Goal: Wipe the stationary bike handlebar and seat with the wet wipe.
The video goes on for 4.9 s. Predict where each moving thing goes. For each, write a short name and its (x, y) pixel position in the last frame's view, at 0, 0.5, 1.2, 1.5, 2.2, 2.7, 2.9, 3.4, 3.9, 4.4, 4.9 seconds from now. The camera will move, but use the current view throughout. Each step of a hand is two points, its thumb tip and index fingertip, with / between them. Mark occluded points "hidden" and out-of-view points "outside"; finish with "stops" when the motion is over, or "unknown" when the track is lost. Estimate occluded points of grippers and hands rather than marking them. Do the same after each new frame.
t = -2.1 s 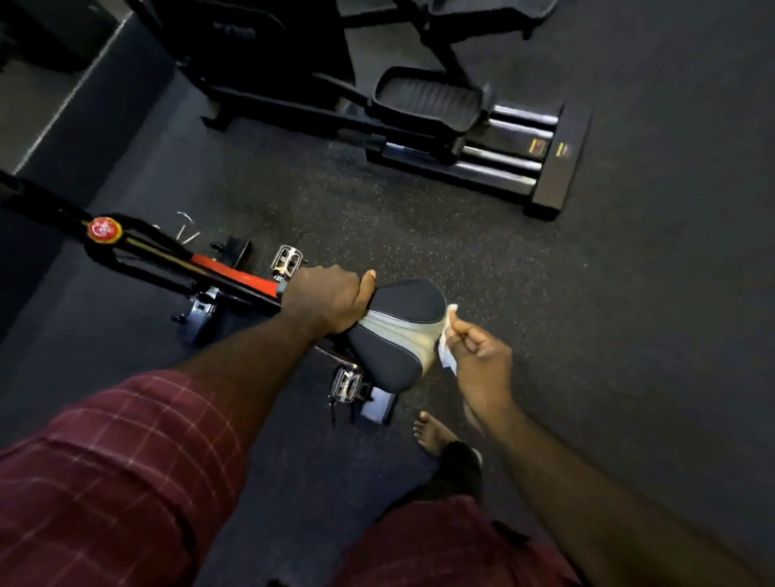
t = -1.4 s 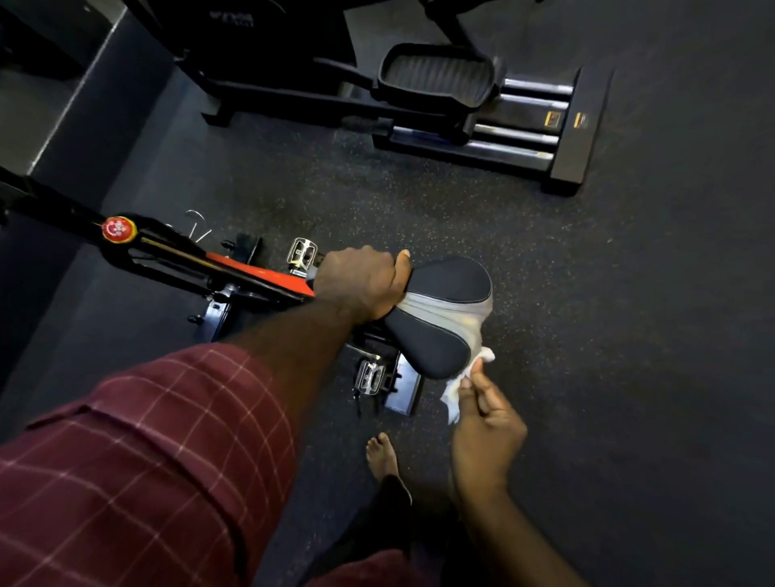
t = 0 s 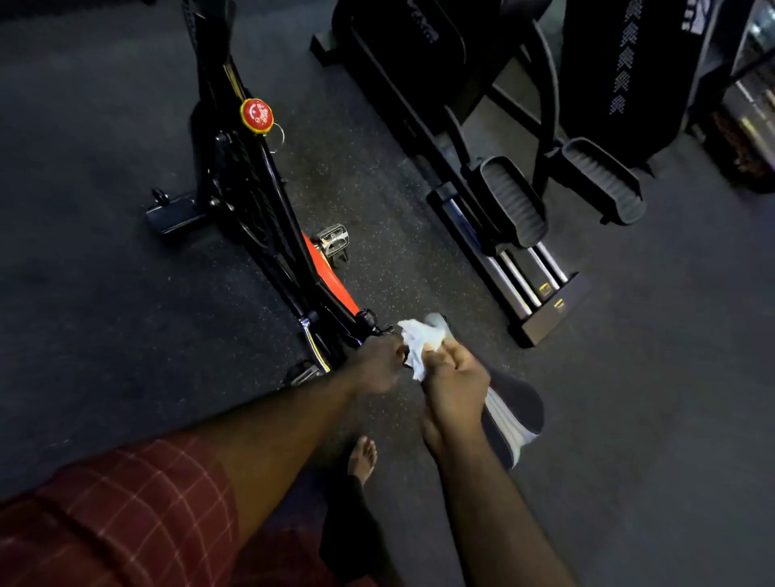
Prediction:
white wet wipe: (418, 341) (424, 349) (493, 361) (537, 390) (668, 250) (619, 66) outside outside outside outside outside
left hand: (398, 360)/(399, 359) (397, 360)/(415, 367) (439, 363)/(455, 376) (476, 390)/(451, 395) (610, 240)/(616, 247) (589, 73)/(592, 81) outside outside outside outside outside
right hand: (427, 353)/(432, 333) (432, 345)/(428, 348) (501, 370)/(479, 359) (536, 393)/(525, 391) (694, 235)/(645, 249) (626, 51)/(624, 52) outside outside outside outside outside

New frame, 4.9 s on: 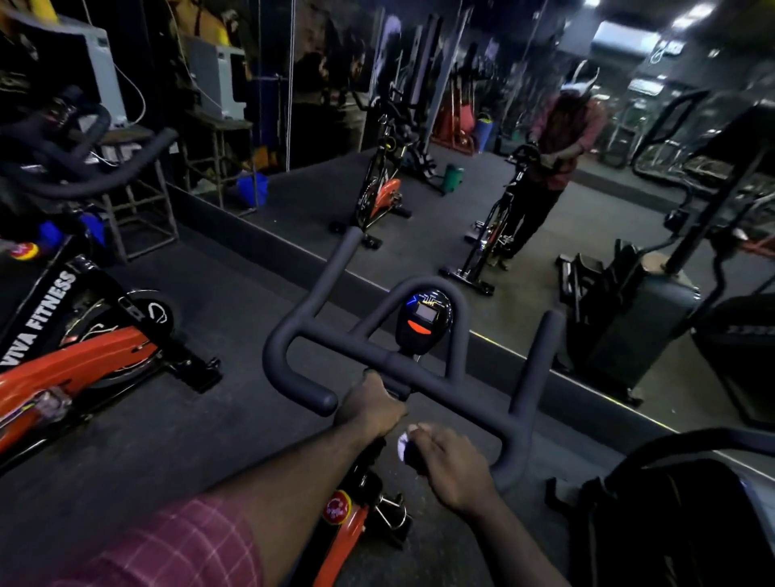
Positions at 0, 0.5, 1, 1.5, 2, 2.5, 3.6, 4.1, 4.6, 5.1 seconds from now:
white wet wipe: (403, 447) (408, 437) (409, 434) (413, 430) (418, 452) (411, 446) (506, 468) (523, 450) (511, 425) (470, 409)
left hand: (404, 407)/(384, 388) (403, 409)/(394, 402) (405, 401)/(387, 395) (407, 405)/(388, 389) (410, 406)/(390, 397) (407, 407)/(391, 398) (414, 404)/(382, 384) (419, 401)/(360, 373) (412, 411)/(372, 379) (405, 411)/(366, 398)
right hand: (415, 428)/(411, 447) (434, 469)/(407, 430) (409, 461)/(410, 447) (399, 424)/(410, 444) (419, 449)/(424, 423) (422, 447)/(422, 451) (491, 486)/(494, 460) (528, 474)/(518, 445) (528, 472)/(507, 446) (497, 418)/(480, 422)

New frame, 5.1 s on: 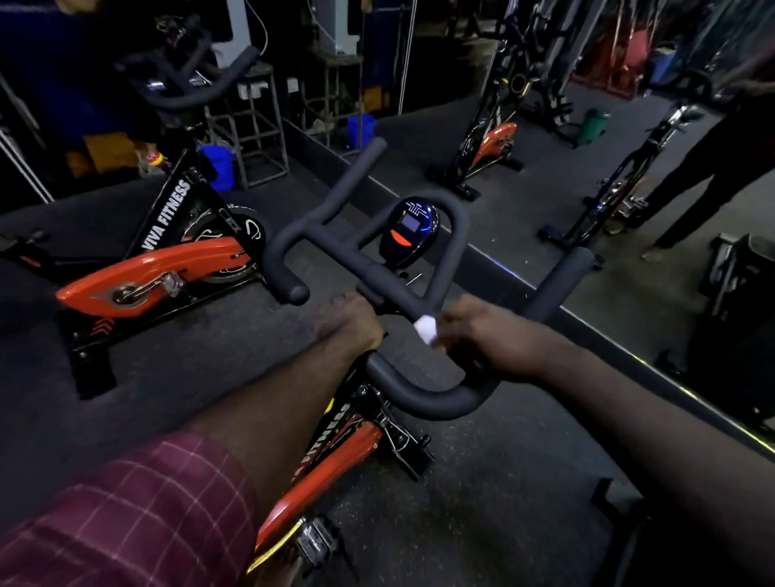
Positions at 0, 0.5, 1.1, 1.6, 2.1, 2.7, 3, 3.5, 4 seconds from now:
white wet wipe: (426, 328) (382, 280) (366, 278) (415, 309) (447, 240) (448, 220) (440, 185) (419, 186) (432, 188)
left hand: (381, 325)/(350, 306) (375, 319)/(354, 304) (369, 318)/(357, 302) (369, 323)/(353, 297) (387, 302)/(395, 284) (401, 308)/(414, 286) (413, 301)/(416, 291) (408, 310)/(417, 296) (408, 311)/(417, 297)
right hand: (451, 342)/(436, 344) (405, 301)/(388, 298) (382, 296)/(373, 297) (436, 332)/(415, 323) (449, 269)/(443, 256) (443, 250)/(442, 240) (444, 205)/(442, 203) (423, 199)/(424, 199) (444, 216)/(432, 204)

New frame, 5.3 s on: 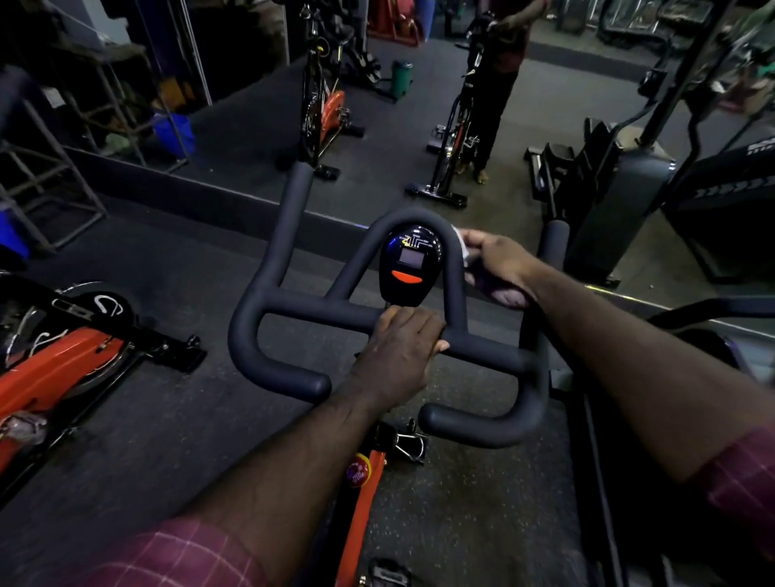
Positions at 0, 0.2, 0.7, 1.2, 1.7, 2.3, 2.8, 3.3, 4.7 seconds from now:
white wet wipe: (461, 244) (478, 291) (472, 262) (450, 318) (471, 318) (499, 341) (548, 338) (538, 340) (542, 271)
left hand: (439, 343)/(440, 331) (441, 341)/(439, 330) (438, 343)/(436, 333) (441, 343)/(435, 336) (447, 347)/(442, 316) (447, 346)/(441, 315) (451, 347)/(468, 333) (503, 315)/(475, 307) (480, 299)/(465, 295)
right hand: (467, 261)/(437, 245) (480, 321)/(489, 317) (472, 259)/(480, 265) (455, 349)/(444, 335) (486, 321)/(472, 309) (507, 338)/(505, 338) (576, 341)/(554, 342) (553, 354)/(539, 349) (556, 280)/(545, 271)

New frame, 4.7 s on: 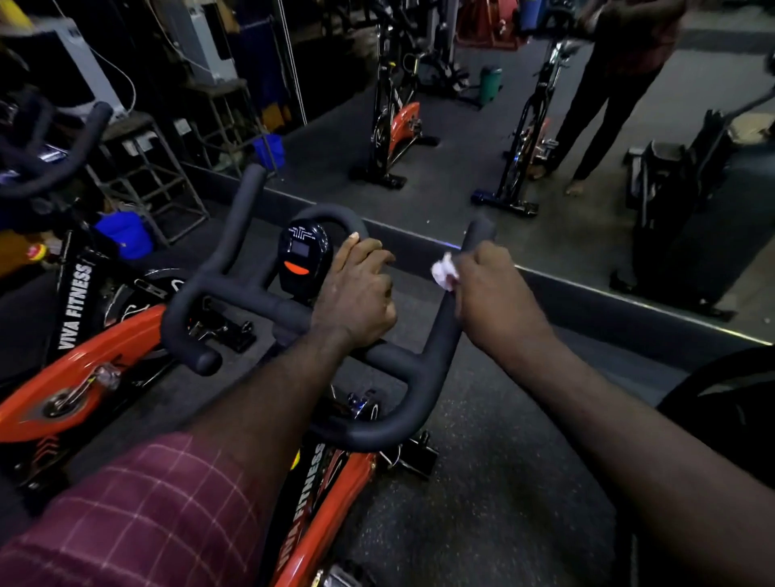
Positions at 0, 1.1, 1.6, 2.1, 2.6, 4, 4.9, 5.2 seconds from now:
white wet wipe: (444, 271) (440, 234) (462, 214) (520, 211) (482, 224) (481, 312) (408, 331) (447, 253)
left hand: (387, 298)/(381, 293) (413, 271)/(398, 273) (409, 273)/(390, 282) (408, 269)/(393, 281) (412, 267)/(393, 282) (413, 269)/(388, 281) (396, 258)/(387, 267) (394, 263)/(386, 273)
right hand: (460, 282)/(449, 272) (448, 240)/(459, 243) (456, 212)/(458, 240) (524, 210)/(517, 200) (479, 216)/(463, 218) (480, 326)/(481, 309) (425, 360)/(427, 356) (460, 229)/(467, 229)

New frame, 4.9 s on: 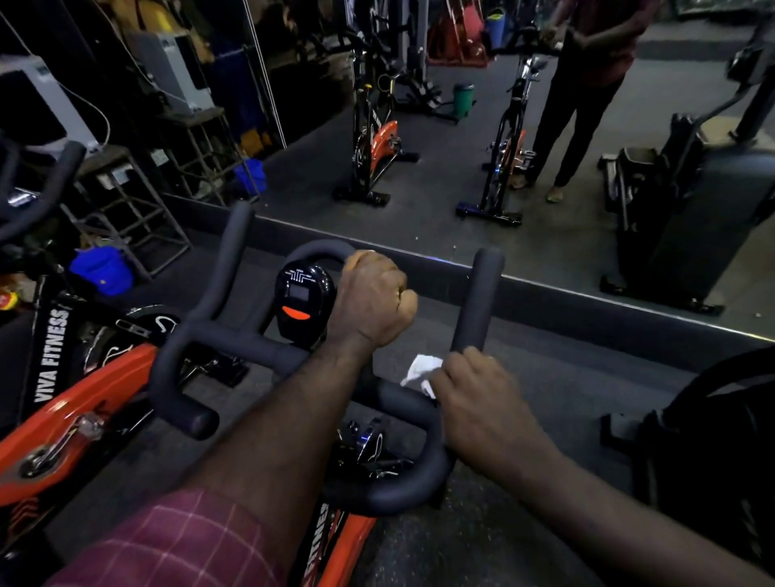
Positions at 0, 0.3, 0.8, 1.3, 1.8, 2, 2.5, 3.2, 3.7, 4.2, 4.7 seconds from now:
white wet wipe: (423, 373) (456, 285) (494, 243) (476, 233) (505, 337) (516, 312) (491, 378) (459, 384) (452, 395) (320, 531) hidden
left hand: (402, 293)/(393, 303) (401, 300)/(392, 310) (402, 302)/(396, 313) (403, 304)/(395, 314) (405, 305)/(397, 317) (406, 305)/(397, 317) (409, 304)/(398, 316) (382, 400)/(387, 380) (365, 439)/(346, 444) (264, 510)/(261, 495) unknown
right hand: (444, 404)/(445, 398) (468, 259)/(475, 258) (513, 214)/(495, 240) (471, 216)/(470, 250) (491, 332)/(484, 327) (514, 312)/(514, 305) (479, 390)/(487, 368) (479, 402)/(467, 395) (460, 411)/(451, 404) (324, 543)/(319, 523) outside

